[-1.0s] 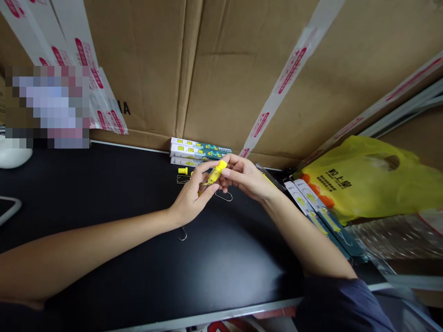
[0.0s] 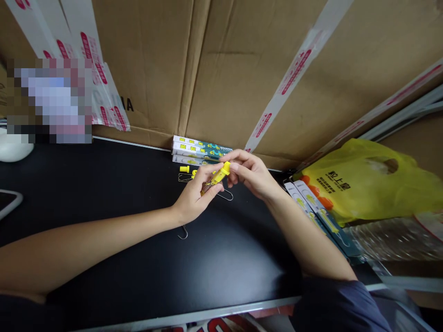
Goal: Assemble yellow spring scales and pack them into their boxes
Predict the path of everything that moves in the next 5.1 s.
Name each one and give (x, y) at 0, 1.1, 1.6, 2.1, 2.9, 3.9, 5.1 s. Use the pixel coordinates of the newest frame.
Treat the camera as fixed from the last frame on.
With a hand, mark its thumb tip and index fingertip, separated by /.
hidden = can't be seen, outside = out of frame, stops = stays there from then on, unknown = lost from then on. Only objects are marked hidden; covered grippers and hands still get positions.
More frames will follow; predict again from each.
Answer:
yellow spring scale: (208, 185) (210, 187) (211, 189) (212, 191) (214, 194) (216, 194) (217, 197)
left hand: (222, 188)/(225, 168) (222, 191)/(227, 169) (223, 195)/(230, 172) (224, 197)/(232, 174) (225, 202)/(234, 177) (225, 203)/(237, 182) (227, 206)/(240, 185)
right hand: (229, 166)/(223, 162) (231, 176)/(225, 165) (233, 180)/(230, 168) (235, 178)/(230, 169) (233, 185)/(242, 179) (227, 184)/(246, 188) (231, 186)/(249, 193)

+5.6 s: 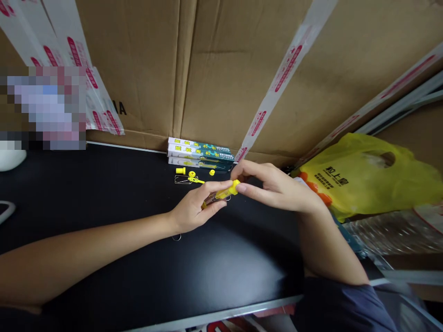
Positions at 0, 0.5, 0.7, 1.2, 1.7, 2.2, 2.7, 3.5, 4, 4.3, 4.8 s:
yellow spring scale: (211, 198) (211, 192) (210, 194) (199, 208) (196, 214) (198, 211) (198, 219) (192, 219) stops
metal wire loop handle: (226, 196) (226, 196) (226, 196) (224, 201) (225, 209) (226, 202) (226, 206) (223, 209) stops
left hand: (224, 206)/(235, 183) (221, 190)/(225, 174) (221, 191)/(224, 175) (218, 192)/(219, 179) (220, 198)/(221, 190) (219, 191)/(223, 192) (223, 198)/(221, 194) (218, 202)/(223, 201) (218, 202)/(220, 205) (218, 202)/(220, 204) (224, 204)/(219, 204)
right hand: (236, 188)/(235, 187) (230, 175)/(226, 179) (227, 181)/(229, 186) (225, 196)/(225, 196) (226, 203)/(231, 203) (226, 198)/(229, 203) (227, 200)/(233, 209) (223, 205)/(225, 209) (220, 204)/(221, 206) (220, 202)/(222, 205) (221, 201)/(225, 204)

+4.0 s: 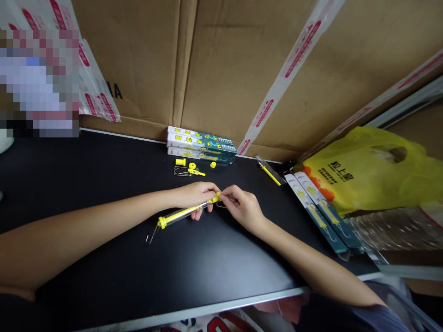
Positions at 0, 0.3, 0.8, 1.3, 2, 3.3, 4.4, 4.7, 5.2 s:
yellow spring scale: (189, 211) (189, 212) (188, 213) (191, 210) (191, 206) (188, 207) (191, 209) (191, 212) (209, 201)
metal wire loop handle: (222, 203) (223, 204) (223, 204) (230, 182) (234, 179) (233, 182) (234, 189) (235, 193) (252, 180)
left hand: (219, 195)/(220, 198) (218, 195)/(220, 197) (225, 198)/(220, 197) (222, 185)/(216, 188) (225, 183)/(218, 189) (219, 185)/(220, 198) (221, 187)/(224, 205) (226, 192)/(226, 207) (220, 187)/(222, 206)
right hand: (221, 197)/(221, 199) (221, 195)/(223, 198) (222, 194)/(226, 197) (219, 190)/(222, 195) (223, 190)/(228, 194) (223, 194)/(229, 197) (223, 204)/(219, 184) (223, 209)/(218, 187) (240, 189)/(234, 182)

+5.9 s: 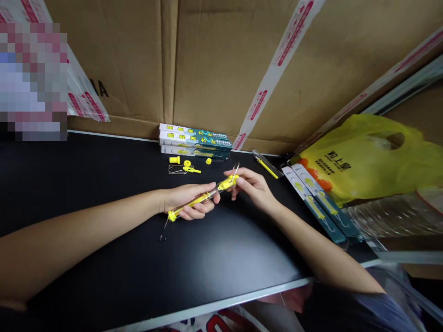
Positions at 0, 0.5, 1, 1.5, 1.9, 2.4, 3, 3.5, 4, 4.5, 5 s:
yellow spring scale: (203, 198) (203, 199) (210, 200) (214, 199) (233, 181) (236, 181) (240, 181) (239, 180) (239, 180) (243, 174) (237, 180)
metal wire loop handle: (236, 172) (235, 170) (223, 179) (224, 182) (242, 167) (244, 167) (248, 169) (246, 166) (248, 165) (254, 158) (245, 163)
left hand: (216, 182)/(214, 202) (218, 183)/(216, 202) (222, 192)/(225, 195) (225, 195)/(226, 194) (226, 200)/(231, 196) (230, 209)/(228, 197) (229, 207)/(228, 197) (231, 208)/(226, 196) (228, 212)/(224, 196) (230, 219)/(227, 171) (227, 220)/(229, 171)
right hand: (236, 180)/(228, 175) (234, 180)/(224, 176) (251, 166)/(241, 157) (232, 176)/(222, 174) (253, 158)/(243, 158) (257, 158)/(244, 158) (261, 157)/(245, 159) (240, 180)/(232, 177) (238, 180)/(234, 180) (251, 161)/(242, 167) (236, 173)/(232, 178)

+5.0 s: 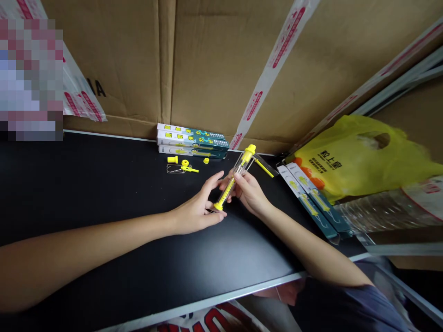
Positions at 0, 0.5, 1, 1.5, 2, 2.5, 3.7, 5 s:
yellow spring scale: (234, 180) (237, 180) (238, 182) (250, 174) (250, 179) (251, 180) (251, 175) (243, 178)
metal wire loop handle: (242, 163) (247, 165) (247, 168) (265, 164) (264, 171) (265, 171) (258, 165) (253, 168)
left hand: (225, 218)/(226, 171) (221, 211)/(225, 172) (218, 215)/(225, 172) (222, 202)/(214, 196) (219, 201)/(214, 210) (218, 201)/(213, 211) (225, 214)/(223, 223) (228, 209)/(226, 207)
right hand: (233, 173)/(230, 178) (237, 172)/(234, 178) (231, 181)/(231, 183) (248, 168)/(245, 173) (240, 174)/(245, 178) (240, 175)/(243, 179) (256, 154)/(249, 163) (265, 152)/(249, 163)

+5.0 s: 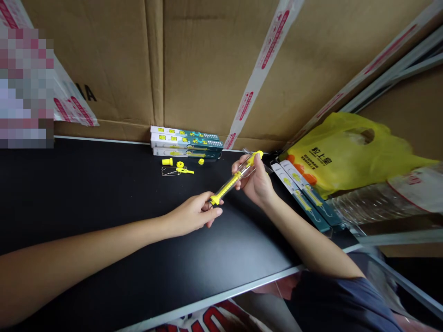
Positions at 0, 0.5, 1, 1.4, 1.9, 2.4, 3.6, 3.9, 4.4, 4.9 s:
yellow spring scale: (237, 178) (247, 175) (246, 175) (245, 177) (242, 184) (239, 185) (210, 189) (209, 191) (210, 192) (204, 176)
metal wire loop handle: (246, 167) hidden hidden hidden (248, 167) (247, 168) (221, 179) (220, 182) (220, 184) hidden
white and teal scale box: (300, 197) (300, 197) (300, 197) (300, 197) (300, 197) (300, 197) (300, 197) (298, 196) (295, 194) (269, 186)
left hand: (223, 209)/(222, 207) (220, 211)/(225, 195) (221, 216)/(224, 195) (221, 219)/(225, 197) (222, 224)/(229, 217) (224, 219)/(225, 204) (214, 197)/(215, 188) (214, 199)/(214, 191) (214, 200)/(215, 193) (213, 181)/(211, 175)
right hand: (257, 151)/(242, 162) (268, 143)/(254, 157) (266, 144)/(251, 157) (263, 149)/(248, 158) (263, 150)/(246, 160) (259, 154)/(245, 160) (274, 169)/(276, 157) (302, 178)/(311, 178) (292, 178)/(303, 178) (249, 186)/(251, 175)

